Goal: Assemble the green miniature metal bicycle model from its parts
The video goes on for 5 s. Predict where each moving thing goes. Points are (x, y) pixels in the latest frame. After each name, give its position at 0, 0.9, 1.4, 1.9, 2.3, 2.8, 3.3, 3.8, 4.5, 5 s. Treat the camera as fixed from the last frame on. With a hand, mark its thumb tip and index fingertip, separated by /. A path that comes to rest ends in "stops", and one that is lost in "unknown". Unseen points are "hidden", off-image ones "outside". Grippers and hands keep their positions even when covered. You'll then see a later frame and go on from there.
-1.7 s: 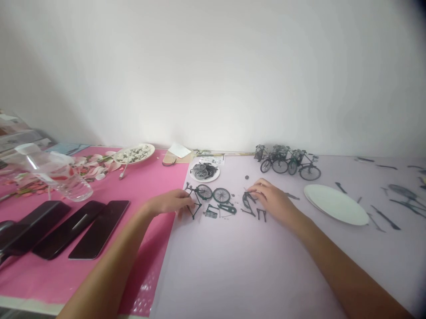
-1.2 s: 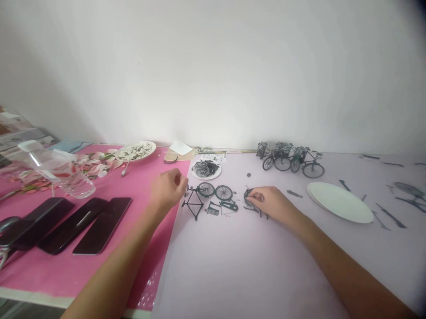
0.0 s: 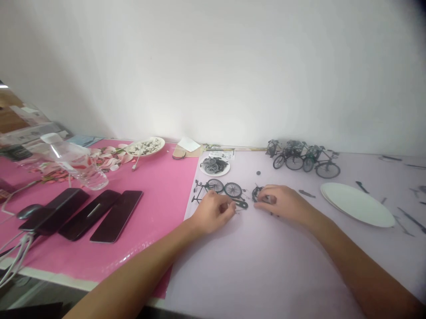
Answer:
left hand: (235, 204)/(231, 216) (239, 202)/(239, 204) (233, 196)/(233, 197) (233, 198)/(233, 198) (234, 197)/(233, 196) (248, 212)/(249, 206) (247, 212)/(249, 206) (246, 213)/(249, 208) (244, 206)/(244, 216) (243, 204)/(240, 205)
right hand: (255, 203)/(259, 204) (245, 197)/(245, 207) (238, 211)/(236, 213) (237, 211)/(236, 214) (239, 210)/(238, 214) (247, 199)/(246, 204) (246, 199)/(245, 204) (245, 199)/(244, 205) (243, 202)/(241, 203) (259, 189)/(264, 193)

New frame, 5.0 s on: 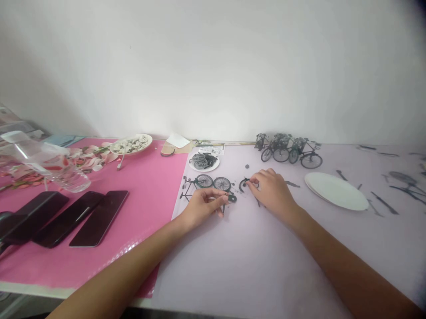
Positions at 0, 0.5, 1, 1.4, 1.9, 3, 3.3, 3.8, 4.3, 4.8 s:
thin dark metal bicycle stay piece: hidden hidden (232, 187) (232, 187) (231, 187) (231, 194) (233, 196) (236, 200) (235, 205) (235, 203)
left hand: (229, 197)/(228, 199) (228, 195)/(225, 194) (225, 191)/(220, 191) (225, 191)/(220, 191) (224, 191)/(220, 191) (226, 195)/(222, 195) (226, 198)/(222, 197) (226, 201)/(225, 201) (222, 194)/(222, 196) (222, 193)/(220, 193)
right hand: (247, 182)/(252, 186) (253, 175)/(251, 178) (239, 187)/(235, 186) (239, 186)/(235, 186) (237, 187)/(235, 186) (233, 195)/(235, 197) (235, 192)/(235, 205) (230, 203)/(229, 204) (229, 207)/(229, 208) (232, 208)/(228, 207)

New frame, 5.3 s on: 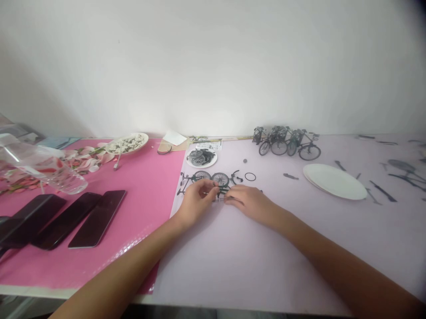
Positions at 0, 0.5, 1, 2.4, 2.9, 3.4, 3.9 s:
left hand: (220, 187)/(218, 187) (223, 188)/(219, 189) (223, 189)/(221, 188) (228, 198)/(226, 190) (224, 192)/(223, 188) (223, 190)/(221, 188) (225, 194)/(222, 190)
right hand: (226, 200)/(226, 203) (235, 184)/(233, 187) (233, 184)/(232, 188) (231, 191)/(228, 195) (233, 187)/(233, 189) stops

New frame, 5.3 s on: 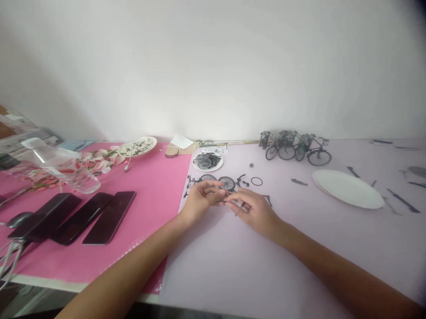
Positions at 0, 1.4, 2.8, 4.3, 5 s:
green miniature bicycle frame with wheel: (197, 183) (212, 175) (216, 182) (220, 184) (221, 184)
thin dark metal bicycle stay piece: (239, 209) (244, 196) (239, 200) (238, 201) hidden
left hand: (227, 190)/(223, 186) (219, 187)/(217, 181) (226, 200)/(216, 190) stops
right hand: (230, 204)/(227, 203) (235, 194)/(234, 194) (231, 200)/(230, 199) (231, 202)/(228, 201) (237, 193)/(237, 195)

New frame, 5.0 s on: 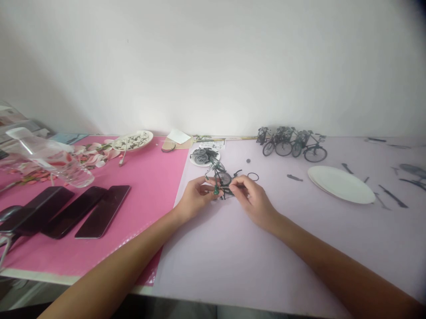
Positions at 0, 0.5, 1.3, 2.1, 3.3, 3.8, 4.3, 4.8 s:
right hand: (233, 187)/(232, 189) (232, 187)/(232, 190) (232, 187)/(241, 198) (231, 188)/(237, 196) (234, 183)/(238, 188) stops

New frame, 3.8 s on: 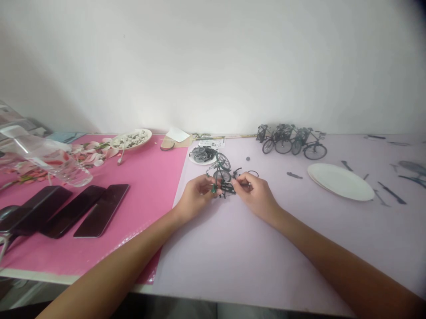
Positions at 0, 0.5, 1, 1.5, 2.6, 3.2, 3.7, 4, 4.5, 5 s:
green miniature bicycle frame with wheel: (218, 175) (218, 175) (219, 175) (219, 176) (219, 177) (220, 177) (221, 178) (221, 178) (222, 181) (223, 182)
thin dark metal bicycle stay piece: (241, 184) (241, 184) (241, 185) (240, 183) (229, 188) stops

